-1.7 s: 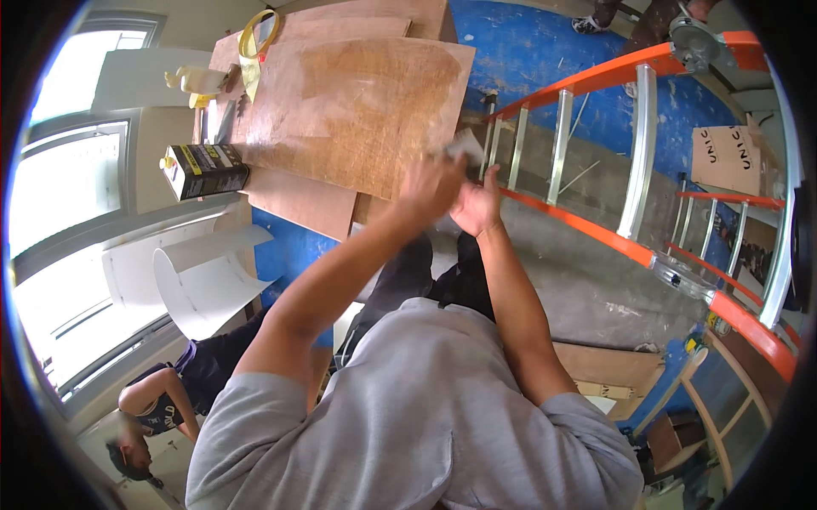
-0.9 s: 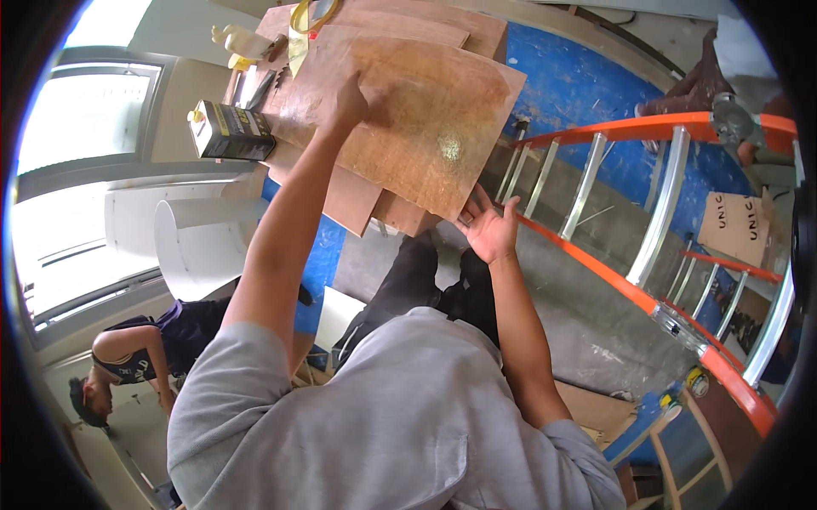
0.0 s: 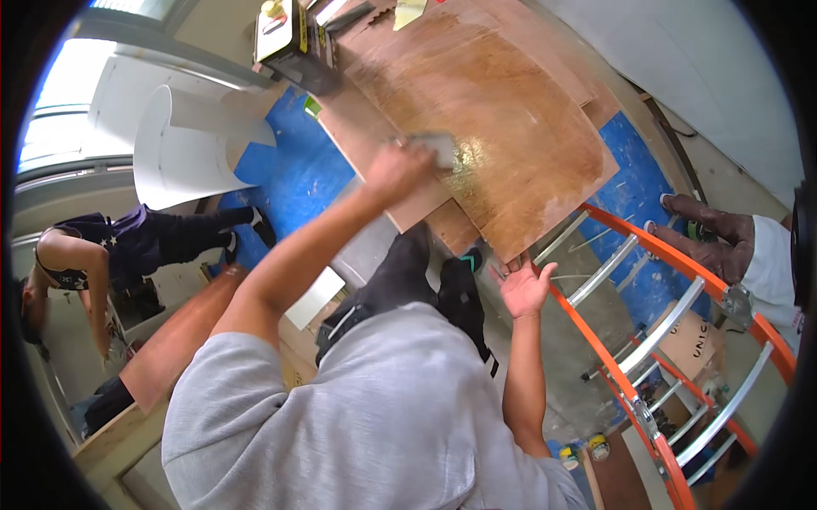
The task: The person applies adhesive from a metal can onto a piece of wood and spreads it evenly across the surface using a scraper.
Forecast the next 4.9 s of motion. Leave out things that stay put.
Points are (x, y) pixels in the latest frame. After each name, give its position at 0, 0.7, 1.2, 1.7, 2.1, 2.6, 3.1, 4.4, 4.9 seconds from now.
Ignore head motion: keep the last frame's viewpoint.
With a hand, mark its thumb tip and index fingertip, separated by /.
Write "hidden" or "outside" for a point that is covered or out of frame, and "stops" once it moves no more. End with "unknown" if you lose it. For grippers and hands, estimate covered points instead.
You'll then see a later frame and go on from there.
flat yellow square scraper: (431, 150) (389, 97) (436, 161) (352, 222) (302, 321) (326, 381) (315, 359) (215, 165) (217, 106)
black and yellow metal adhesive can: (296, 46) (296, 46) (296, 46) (296, 46) (296, 46) (296, 46) (296, 46) (296, 46) (262, 26)
metal utility knife: hidden hidden (374, 200) (374, 200) (374, 200) (386, 198) (321, 247) (364, 4) (364, 4)
left hand: (408, 158)/(420, 149) (358, 113)/(376, 87) (414, 158)/(416, 153) (350, 246)/(352, 227) (296, 329)/(295, 326) (320, 381)/(319, 382) (309, 360)/(315, 357) (205, 169)/(209, 159) (206, 108)/(214, 98)
right hand: (558, 262)/(519, 241) (554, 280)/(520, 265) (557, 277)/(525, 260) (463, 286)/(463, 286) (386, 227)/(389, 227) (387, 195)/(399, 194) (337, 258)/(340, 256) (278, 91)/(321, 52) (243, 59)/(293, 14)

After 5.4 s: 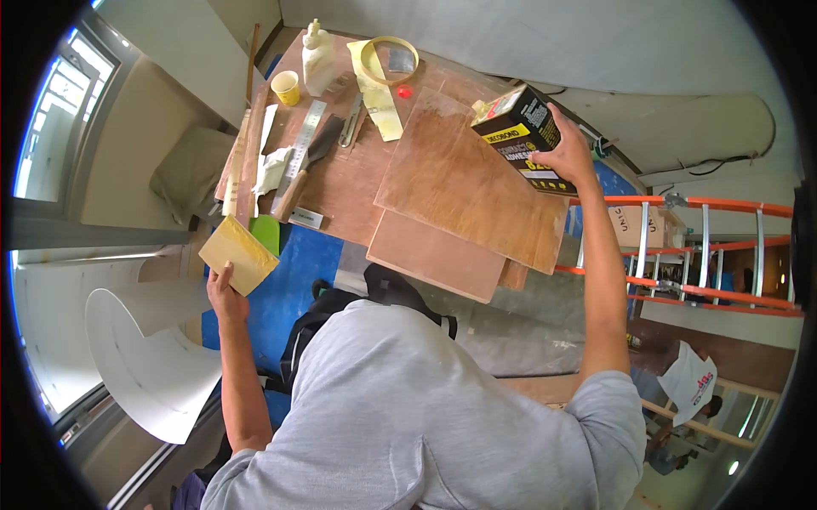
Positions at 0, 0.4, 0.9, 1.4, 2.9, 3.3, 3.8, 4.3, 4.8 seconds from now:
flat yellow square scraper: (239, 255) (257, 226) (296, 181) (321, 176) (453, 75) (463, 58) (438, 70) (441, 94) (438, 106)
black and yellow metal adhesive can: (526, 138) (509, 111) (501, 107) (504, 106) (594, 132) (392, 173) (340, 166) (334, 180) (334, 180)
left hand: (228, 263)/(226, 250) (242, 233)/(241, 219) (283, 186)/(286, 176) (311, 180)/(315, 170) (439, 66)/(447, 61) (462, 50)/(473, 52) (437, 65)/(441, 64) (426, 87)/(436, 87) (417, 97)/(431, 102)
right hand: (535, 154)/(551, 103) (521, 130)/(524, 80) (518, 127)/(517, 77) (522, 128)/(526, 78) (594, 165)/(619, 147) (393, 225)/(426, 190) (335, 214)/(381, 184) (333, 226)/(380, 198) (459, 294)/(467, 291)

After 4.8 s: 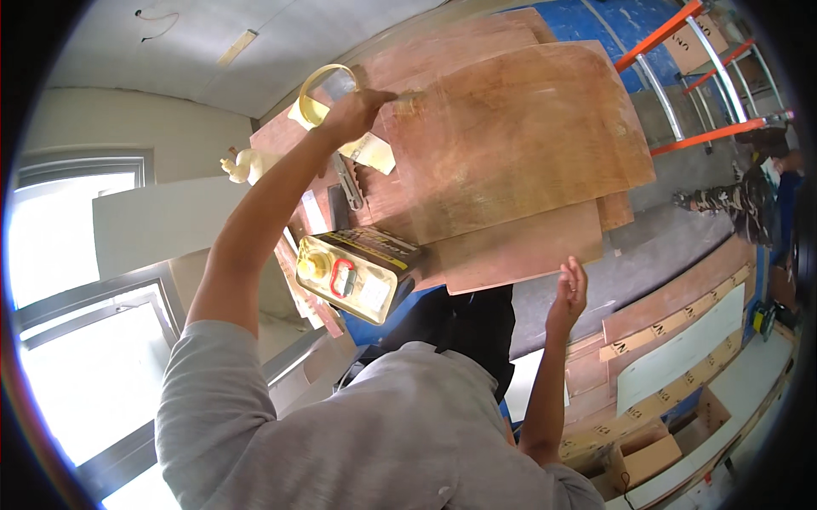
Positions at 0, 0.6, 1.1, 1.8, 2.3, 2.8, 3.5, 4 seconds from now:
flat yellow square scraper: (403, 97) (406, 121) (376, 96) (412, 95) (397, 98) (419, 84) (399, 90) (409, 78)
left hand: (376, 110)/(394, 100) (386, 138)/(404, 126) (367, 95)/(367, 92) (413, 96)/(402, 101) (414, 101)/(398, 101) (427, 99)/(417, 95) (443, 99)/(426, 100) (461, 83)/(440, 86)
right hand: (565, 273)/(574, 260) (603, 263)/(597, 253) (629, 230)/(623, 223) (659, 137)/(647, 136) (661, 134)/(648, 139) (662, 139)/(648, 144) (657, 140)/(644, 146) (658, 147)/(645, 152)

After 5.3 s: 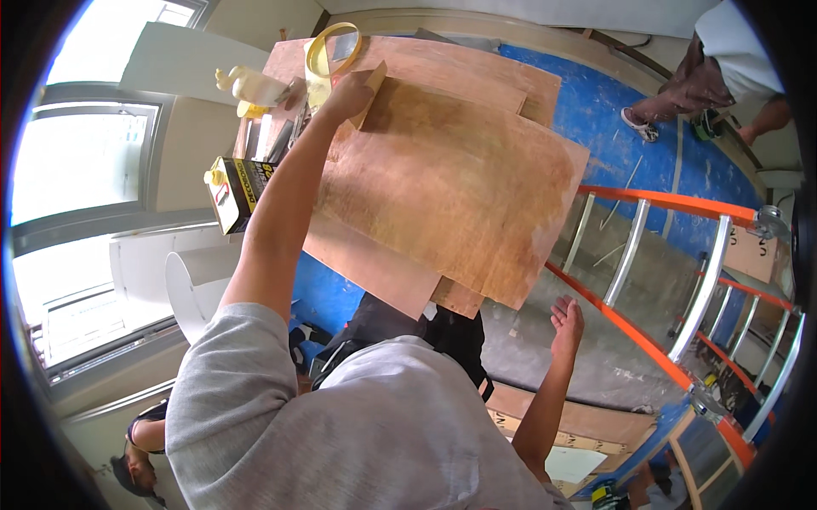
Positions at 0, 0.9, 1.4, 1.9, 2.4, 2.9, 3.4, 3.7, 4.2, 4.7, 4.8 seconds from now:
flat yellow square scraper: (370, 94) (535, 129) (572, 151) (545, 202) (350, 92) (312, 166) (319, 177) (326, 107) (329, 98) (383, 67) (357, 78)
small red cap: (337, 81) (337, 81) (337, 81) (337, 81) (337, 81) (337, 81) (337, 81) (337, 81) (337, 81) (402, 65) (447, 61)
left hand: (369, 87)/(378, 72) (537, 163)/(535, 148) (551, 166)/(572, 170) (518, 216)/(529, 209) (335, 101)/(347, 92) (309, 189)/(311, 175) (336, 195)/(332, 188) (336, 119)/(336, 118) (327, 86)/(328, 86) (379, 77)/(377, 75) (364, 88)/(360, 87)
right hand: (575, 301)/(565, 296) (572, 326)/(562, 317) (561, 326)/(551, 316) (548, 308)/(537, 300) (550, 320)/(542, 314) (538, 303)/(534, 299) (547, 298)/(543, 295) (558, 311)/(554, 309) (565, 341)/(563, 343) (551, 343)/(549, 345) (551, 339)/(550, 340)

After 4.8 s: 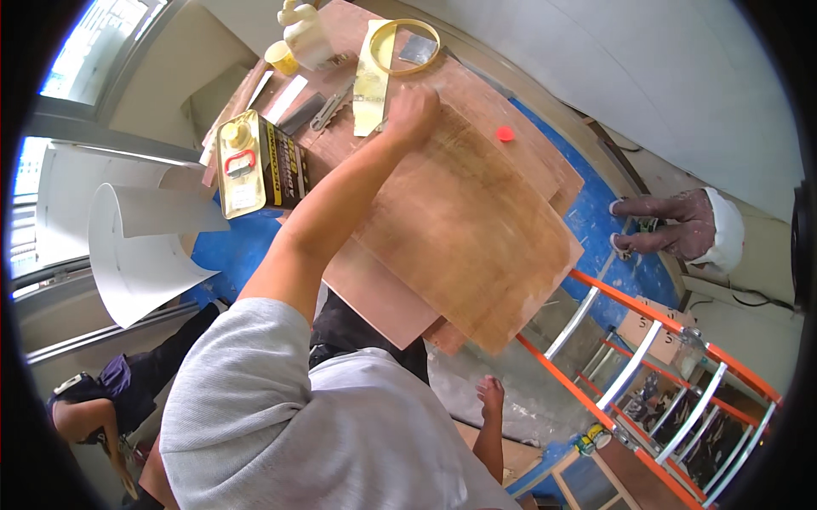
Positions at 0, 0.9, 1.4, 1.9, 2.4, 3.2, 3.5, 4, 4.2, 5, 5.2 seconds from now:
flat yellow square scraper: (428, 97) (426, 164) (312, 250) (221, 252) (149, 176) (162, 183) (237, 178) (265, 192) (260, 196) (301, 160) (291, 169)
black and yellow metal adhesive can: (260, 164) (260, 164) (260, 164) (260, 164) (275, 163) (260, 190) (344, 272) (354, 259) (354, 250) (351, 228) (354, 227)
left hand: (431, 111)/(426, 107) (410, 157)/(422, 146) (346, 248)/(347, 264) (249, 238)/(254, 252) (149, 187)/(153, 189) (152, 191)/(167, 174) (223, 179)/(234, 162) (262, 189)/(270, 178) (256, 194)/(264, 182) (291, 155)/(300, 143) (282, 165)/(291, 152)
right hand: (489, 377)/(485, 377) (559, 318)/(554, 305) (407, 284)/(401, 233) (320, 318)/(323, 262) (256, 225)/(268, 210) (254, 248)/(295, 186) (352, 308)/(419, 253) (369, 291)/(401, 213) (367, 282)/(396, 201) (366, 271)/(385, 184) (368, 269)/(390, 184)

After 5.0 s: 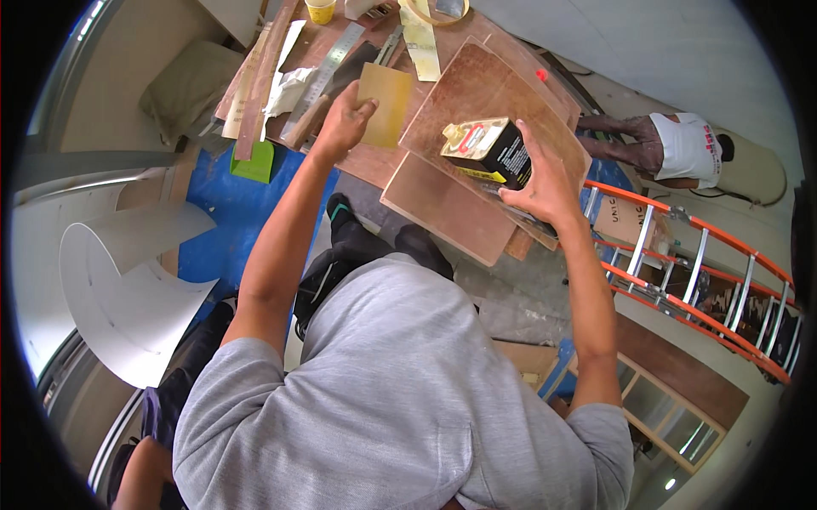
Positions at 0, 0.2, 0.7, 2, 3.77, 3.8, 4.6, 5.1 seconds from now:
flat yellow square scraper: (383, 106) (365, 117) (340, 143) (407, 78) (522, 75) (522, 79) (560, 86) (470, 112)
black and yellow metal adhesive can: (493, 158) (493, 157) (487, 157) (502, 159) (424, 98) (420, 99) (456, 125) (456, 125)
glue-coated plywood sheet: (492, 108) (492, 108) (492, 108) (492, 108) (492, 108) (492, 108) (514, 158) (508, 150)
left hand: (375, 101)/(374, 89) (357, 113)/(357, 100) (331, 139)/(331, 123) (393, 83)/(399, 74) (523, 70)/(525, 65) (523, 73)/(524, 67) (561, 77)/(558, 73) (455, 119)/(463, 108)
right hand: (508, 191)/(522, 121) (510, 190)/(523, 120) (506, 187)/(515, 114) (514, 187)/(548, 124) (349, 145)/(410, 113) (345, 145)/(407, 113) (538, 248)/(531, 237) (562, 216)/(552, 206)

